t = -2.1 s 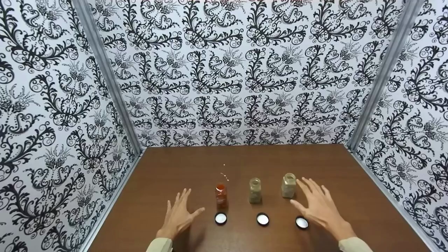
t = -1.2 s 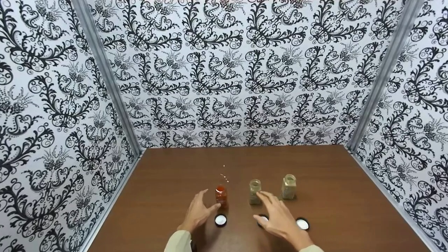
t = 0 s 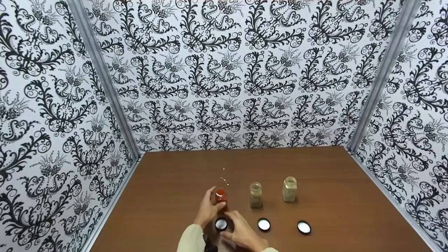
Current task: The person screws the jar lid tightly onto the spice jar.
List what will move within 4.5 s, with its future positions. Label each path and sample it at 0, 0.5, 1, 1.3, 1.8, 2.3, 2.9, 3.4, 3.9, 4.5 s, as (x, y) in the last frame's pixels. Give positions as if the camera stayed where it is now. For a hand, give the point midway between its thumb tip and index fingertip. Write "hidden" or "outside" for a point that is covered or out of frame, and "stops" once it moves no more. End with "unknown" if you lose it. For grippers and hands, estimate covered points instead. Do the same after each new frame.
black jar lid with white liner: (221, 225) (221, 225) (220, 224) (223, 224) (229, 214) (232, 197) (226, 188) (223, 191) stops
right hand: (223, 226) (220, 227) (219, 227) (221, 226) (227, 217) (231, 202) (224, 190) (223, 193) stops

